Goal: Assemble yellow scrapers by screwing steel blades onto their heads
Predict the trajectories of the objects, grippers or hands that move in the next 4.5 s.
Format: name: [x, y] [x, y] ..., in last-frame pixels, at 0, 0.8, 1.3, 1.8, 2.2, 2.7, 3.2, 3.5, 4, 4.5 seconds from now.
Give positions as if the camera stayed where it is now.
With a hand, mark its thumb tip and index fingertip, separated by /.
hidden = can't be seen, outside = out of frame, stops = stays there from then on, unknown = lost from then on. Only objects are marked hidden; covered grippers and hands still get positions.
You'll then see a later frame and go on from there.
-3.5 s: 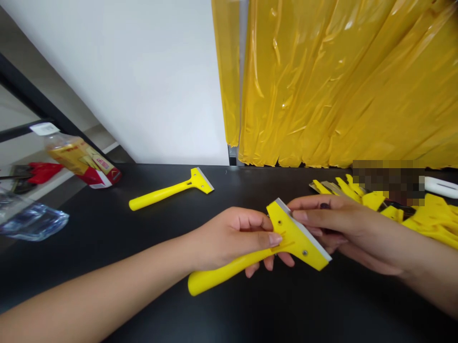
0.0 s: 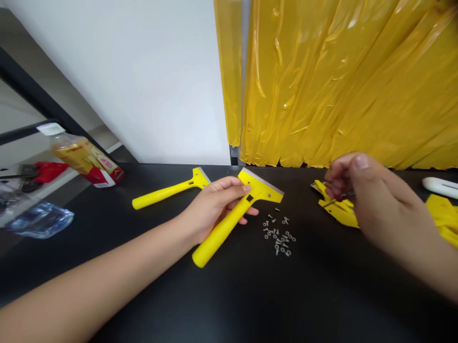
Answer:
screwdriver with dark red handle: [343, 195] [311, 187] [309, 197] [306, 205] [309, 205] [318, 201] [318, 201] [319, 199] [317, 199] [334, 193]
small metal screw: [278, 210] [278, 210] [278, 210] [278, 210] [285, 215] [295, 219] [295, 219] [292, 216] [291, 216] [280, 200]
left hand: [256, 189]/[246, 192] [242, 181]/[239, 187] [246, 182]/[242, 188] [253, 190]/[247, 192] [255, 198]/[246, 196] [256, 194]/[250, 194] [255, 194]/[250, 195] [256, 193]/[250, 195] [255, 194]/[250, 196] [260, 207]/[257, 207]
right hand: [346, 161]/[328, 185] [302, 191]/[301, 188] [297, 204]/[293, 201] [296, 209]/[291, 209] [299, 210]/[297, 211] [306, 207]/[305, 210] [307, 208]/[306, 211] [305, 208]/[305, 209] [306, 207]/[303, 209] [322, 195]/[320, 194]

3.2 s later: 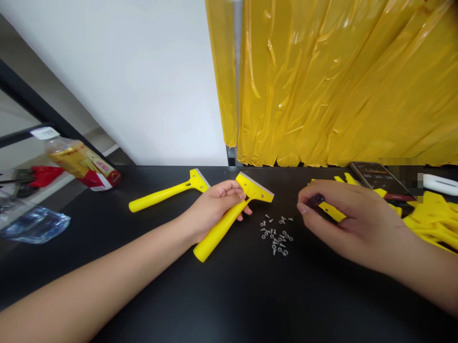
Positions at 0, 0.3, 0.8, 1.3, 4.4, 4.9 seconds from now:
yellow scraper with steel blade: [230, 217] [230, 217] [230, 218] [236, 223] [244, 222] [241, 223]
screwdriver with dark red handle: [313, 201] [314, 199] [313, 199] [327, 193] hidden hidden
small metal screw: [290, 219] [288, 216] [287, 216] [275, 201] hidden hidden
left hand: [252, 195]/[247, 196] [252, 194]/[247, 196] [252, 195]/[246, 197] [257, 207]/[253, 208] [254, 221]/[259, 220] [253, 224]/[258, 225]
right hand: [302, 208]/[302, 211] [301, 208]/[300, 209] [302, 207]/[298, 209] [316, 195]/[314, 194] unknown

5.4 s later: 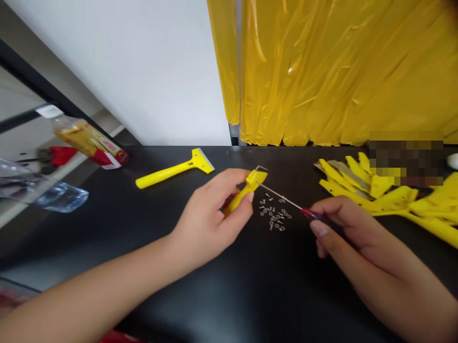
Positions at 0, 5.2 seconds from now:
yellow scraper with steel blade: [242, 195] [179, 194]
left hand: [251, 201]/[257, 182] [243, 185]/[245, 169]

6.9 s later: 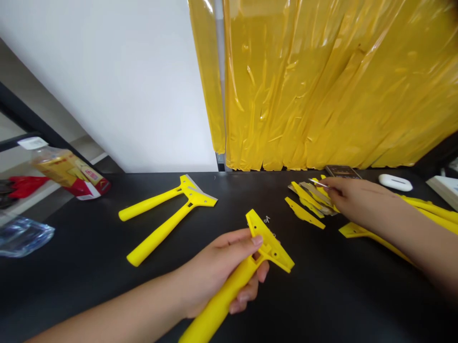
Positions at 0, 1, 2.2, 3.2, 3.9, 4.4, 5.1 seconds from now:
screwdriver with dark red handle: hidden [307, 236] [312, 216] hidden hidden [301, 212] [303, 222]
yellow scraper handle: [242, 274] [239, 311] [230, 293] [246, 320] [255, 324] [227, 290] [226, 290]
steel blade: hidden [297, 255] [279, 254] [294, 272] [287, 271] [263, 239] [262, 238]
yellow clamp plate: [304, 213] [304, 213] [304, 213] [304, 213] [304, 213] [296, 210] [289, 223]
left hand: [266, 236]/[265, 251] [285, 268]/[272, 289] [274, 251]/[262, 269] [291, 269]/[288, 304] [294, 269]/[294, 309] [263, 237]/[263, 269] [259, 234]/[261, 266]

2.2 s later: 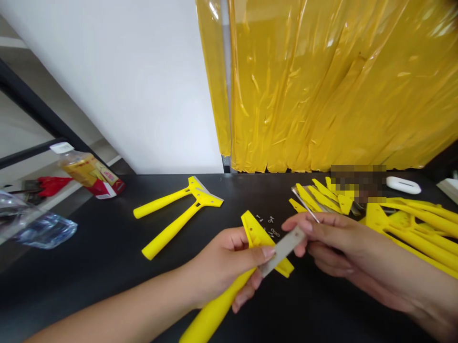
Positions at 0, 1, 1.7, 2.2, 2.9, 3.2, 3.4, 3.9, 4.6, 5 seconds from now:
screwdriver with dark red handle: [313, 216] hidden hidden [305, 213] [307, 223] [308, 220] [308, 217] [308, 213] [307, 221] [292, 224]
yellow scraper handle: [236, 284] [251, 308] [259, 312] [234, 282] [233, 282] [233, 281] [233, 281] [233, 282] [232, 285] [237, 299]
steel blade: [282, 251] [297, 268] [289, 267] [267, 237] [266, 236] [266, 236] [266, 236] [266, 237] [266, 238] [277, 258]
yellow clamp plate: [298, 207] [298, 207] [298, 207] [299, 210] [293, 223] [296, 218] [298, 218] [297, 218] [298, 227] [295, 254]
left hand: [277, 247]/[266, 264] [293, 263]/[290, 297] [295, 264]/[296, 302] [267, 235]/[267, 264] [264, 232]/[265, 262] [263, 234]/[266, 262] [263, 235]/[265, 265] [264, 235]/[265, 268] [265, 235]/[268, 261] [280, 253]/[276, 283]
right hand: [294, 223]/[283, 233] [281, 249]/[303, 271] [277, 254]/[298, 276] [305, 219]/[292, 212] [298, 228]/[302, 227] [298, 223]/[301, 219] [300, 222]/[303, 219] [300, 221]/[303, 220] [300, 231]/[302, 227] [284, 237]/[297, 249]

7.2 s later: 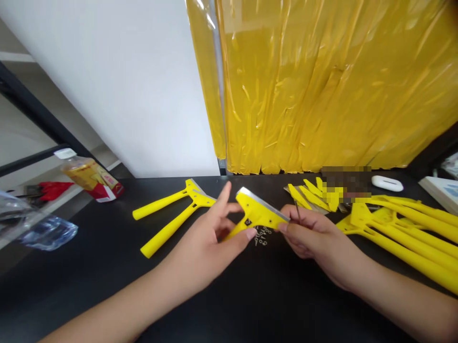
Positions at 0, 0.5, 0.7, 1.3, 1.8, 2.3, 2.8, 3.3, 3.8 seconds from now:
screwdriver with dark red handle: [298, 217] [301, 226] [299, 225] [306, 224] [291, 212] [285, 238] [295, 221] [299, 228] [300, 224]
yellow scraper handle: [238, 232] [225, 271] [225, 273] [227, 272] [224, 264] [223, 265] [230, 270] [224, 268] [227, 274]
steel blade: [265, 204] [251, 214] [251, 216] [254, 216] [246, 210] [244, 208] [256, 220] [251, 215] [253, 219]
yellow clamp plate: [260, 212] [248, 225] [249, 226] [250, 226] [244, 218] [242, 218] [254, 231] [248, 226] [251, 230]
left hand: [253, 230]/[240, 189] [257, 227]/[260, 251] [257, 229]/[260, 253] [256, 229]/[257, 261] [246, 219]/[249, 248] [245, 217]/[250, 246] [254, 232]/[261, 267] [250, 227]/[255, 259] [254, 230]/[258, 255]
right hand: [274, 225]/[286, 238] [265, 234]/[275, 243] [267, 234]/[275, 244] [271, 231]/[283, 247] [286, 212]/[274, 212] [276, 234]/[274, 239] [273, 244]/[278, 241] [277, 226]/[282, 244] [276, 232]/[276, 248]

